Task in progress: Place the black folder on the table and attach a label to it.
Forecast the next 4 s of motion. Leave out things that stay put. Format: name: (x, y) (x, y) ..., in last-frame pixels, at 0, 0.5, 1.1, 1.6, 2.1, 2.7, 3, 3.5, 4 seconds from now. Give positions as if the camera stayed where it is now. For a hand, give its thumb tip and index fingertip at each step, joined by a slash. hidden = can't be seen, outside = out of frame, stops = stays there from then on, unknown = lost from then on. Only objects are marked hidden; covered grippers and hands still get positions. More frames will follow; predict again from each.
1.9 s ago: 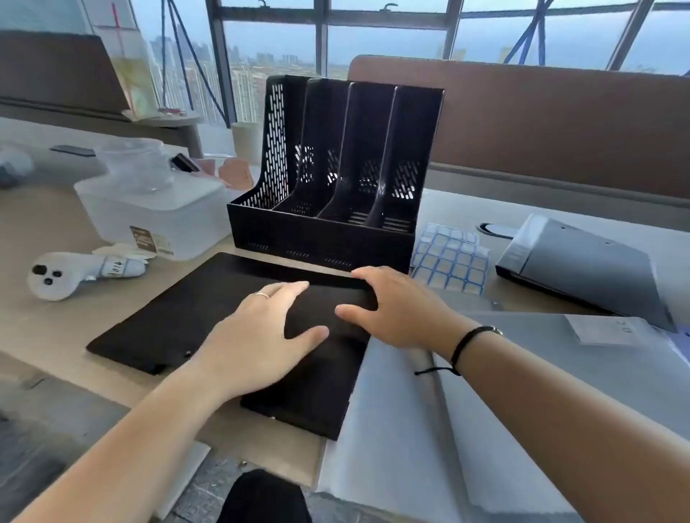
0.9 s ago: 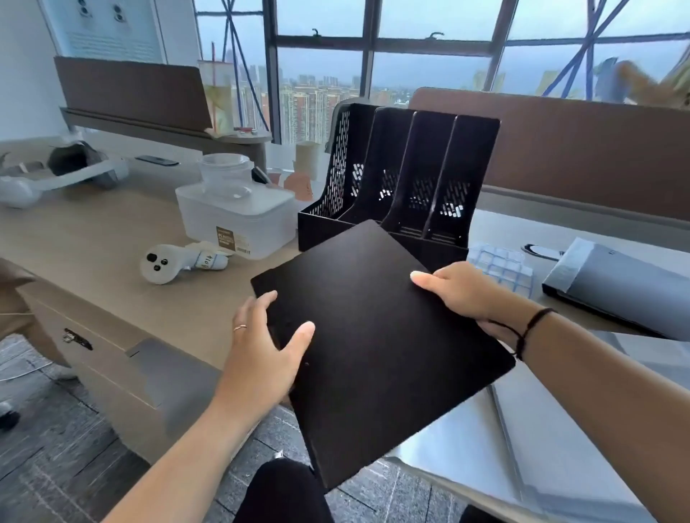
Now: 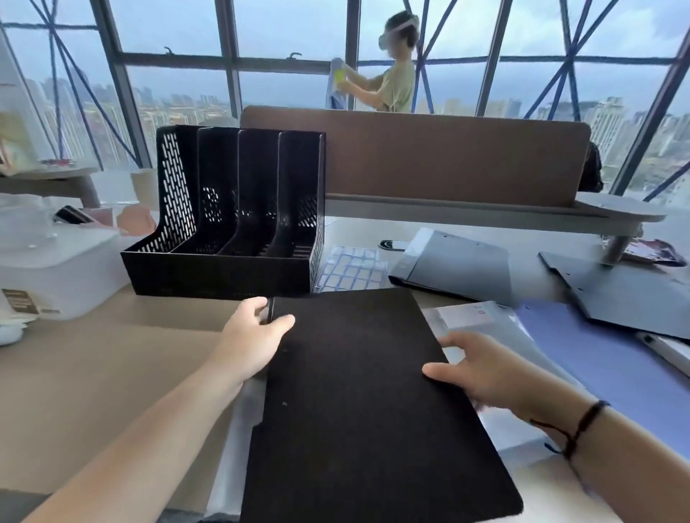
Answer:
sheet of blue-bordered labels: (354, 272) (354, 272) (354, 272) (350, 268) (371, 221) (359, 280) (353, 290) (348, 293) (349, 296)
left hand: (291, 314)/(267, 298) (330, 309)/(314, 293) (333, 307)/(325, 286) (329, 303)/(320, 279) (327, 304)/(319, 282) (329, 297)/(335, 287) (333, 298)/(336, 288) (342, 302)/(340, 285) (344, 309)/(331, 279)
right hand: (422, 367)/(429, 357) (404, 335)/(425, 318) (343, 280)/(364, 251) (349, 265)/(368, 244) (381, 233)/(381, 231) (380, 278)/(378, 270) (356, 293)/(367, 272) (341, 314)/(347, 293) (346, 310)/(351, 300)

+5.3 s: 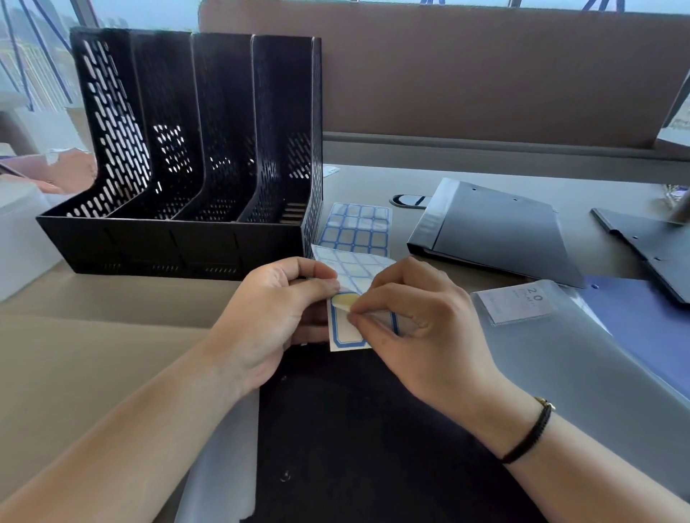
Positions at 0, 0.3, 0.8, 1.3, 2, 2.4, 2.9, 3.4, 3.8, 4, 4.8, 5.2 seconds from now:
sheet of blue-bordered labels: (356, 289) (358, 288) (351, 289) (306, 316) (115, 357) (122, 351) stops
small white label with blue border: (345, 318) (334, 312) (337, 316) (389, 274) (307, 324) (317, 313) (387, 262) (375, 272) (374, 289) (374, 292) (374, 305) (375, 305)
left hand: (339, 285)/(340, 280) (335, 282)/(333, 275) (323, 282)/(319, 275) (254, 286)/(255, 284) (9, 364)/(17, 369) (145, 320)/(145, 323) (374, 271)/(371, 283) (363, 272)/(363, 288) (363, 279)/(363, 298) (363, 280)/(359, 298) (355, 286)/(347, 296) (359, 290)/(351, 296)
right hand: (355, 310)/(355, 311) (343, 319)/(345, 311) (340, 324)/(347, 324) (408, 265)/(404, 267) (339, 300)/(335, 308) (355, 294)/(341, 296) (411, 258)/(392, 263) (399, 284)/(388, 276) (379, 277)/(389, 289) (379, 277)/(397, 296) (381, 292)/(401, 309) (379, 291)/(399, 309)

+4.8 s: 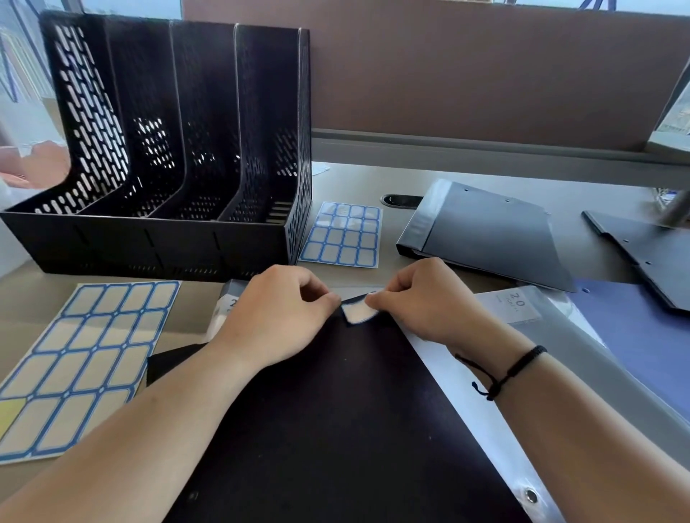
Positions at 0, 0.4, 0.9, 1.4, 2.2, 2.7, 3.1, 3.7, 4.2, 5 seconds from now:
black folder: (313, 426) (313, 426) (313, 426) (313, 426) (313, 426) (313, 426) (313, 426) (313, 426) (313, 426) (326, 498)
left hand: (341, 289)/(332, 300) (344, 294)/(336, 300) (346, 302)/(336, 306) (356, 305)/(336, 303) (325, 291)/(340, 294) (323, 295)/(339, 299) (322, 293)/(339, 296) (324, 296)/(339, 298) (322, 299)/(335, 303) (162, 417)/(142, 351)
right hand: (367, 295)/(388, 313) (365, 295)/(386, 314) (366, 299)/(385, 311) (373, 300)/(394, 297) (334, 356)/(342, 288) (371, 341)/(377, 284) (340, 349)/(344, 289) (371, 326)/(380, 277) (375, 337)/(388, 280) (321, 445)/(363, 353)

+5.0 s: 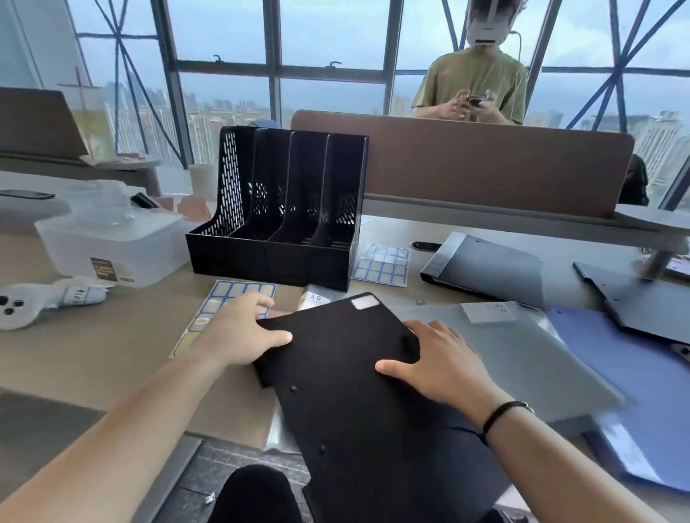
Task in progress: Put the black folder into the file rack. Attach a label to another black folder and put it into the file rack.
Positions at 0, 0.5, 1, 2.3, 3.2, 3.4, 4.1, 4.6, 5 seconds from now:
black folder: (372, 404) (348, 361) (219, 204) (206, 162) (237, 172) stops
black folder: (641, 302) (641, 302) (641, 302) (641, 302) (641, 302) (641, 302) (641, 302) (684, 307) (664, 307)
small white label with blue border: (364, 302) (364, 254) (251, 92) (228, 100) hidden hidden hidden hidden hidden
left hand: (288, 339)/(274, 308) (244, 271)/(249, 266) (177, 211)/(182, 200) (200, 186)/(191, 177) (248, 246)/(221, 217) (354, 282)/(347, 244) (624, 372)/(609, 333) (644, 325)/(627, 316) (626, 285)/(619, 295)
right hand: (374, 359)/(398, 324) (381, 314)/(381, 315) (282, 202)/(292, 187) (239, 238)/(256, 249) (316, 234)/(310, 225) (374, 274)/(374, 256) (660, 385)/(668, 346) (666, 340)/(656, 322) (653, 340)/(638, 323)

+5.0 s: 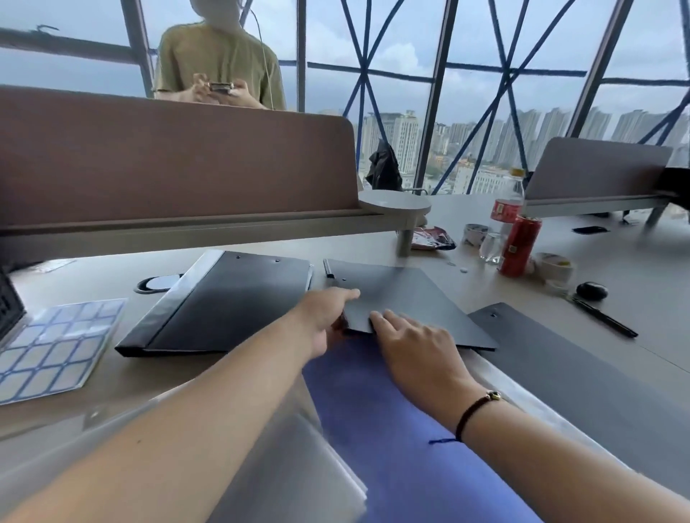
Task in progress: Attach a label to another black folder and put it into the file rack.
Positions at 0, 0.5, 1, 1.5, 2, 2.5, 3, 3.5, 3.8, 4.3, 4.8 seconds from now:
black folder: (404, 302) (326, 348) outside outside outside stops
left hand: (364, 294)/(364, 303) (245, 325)/(259, 336) outside outside outside unknown
right hand: (398, 349)/(384, 332) (289, 445)/(251, 402) unknown

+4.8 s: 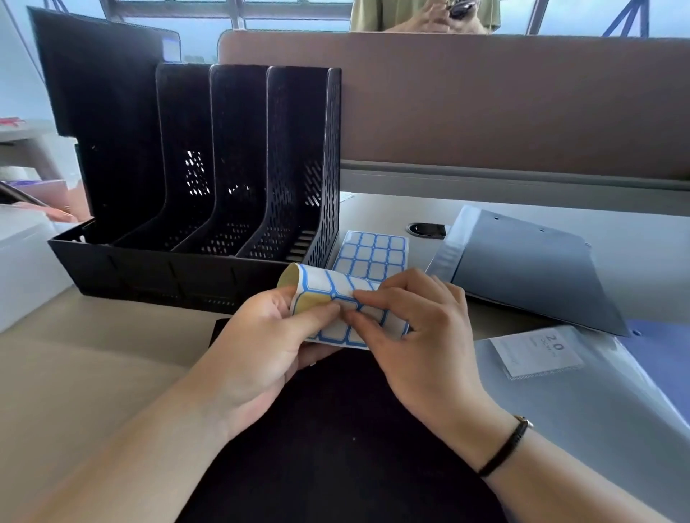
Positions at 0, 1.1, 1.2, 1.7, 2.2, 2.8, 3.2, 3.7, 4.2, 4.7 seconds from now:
black folder: (340, 437) (340, 437) (340, 437) (340, 437) (340, 437) (340, 437) (333, 496) (348, 467) stops
sheet of blue-bordered labels: (336, 299) (324, 310) (323, 314) (295, 324) (190, 358) (101, 376) stops
small white label with blue border: hidden (316, 350) (311, 356) (286, 374) (316, 305) (294, 342) (351, 317) (407, 320) (411, 343) (402, 345)
left hand: (334, 308)/(357, 297) (310, 302)/(333, 308) (309, 304)/(330, 310) (270, 324)/(286, 326) (130, 358)/(138, 351) (54, 380)/(24, 355) (324, 377)/(314, 346) (369, 385)/(388, 336) (407, 353)/(392, 344) (390, 332)/(387, 352)
right hand: (347, 304)/(353, 291) (336, 330)/(338, 340) (331, 341)/(332, 350) (318, 365)/(317, 376) (338, 327)/(337, 303) (325, 340)/(313, 341) (380, 329)/(370, 325) (441, 311)/(425, 323) (426, 344)/(422, 355) (426, 347)/(420, 352)

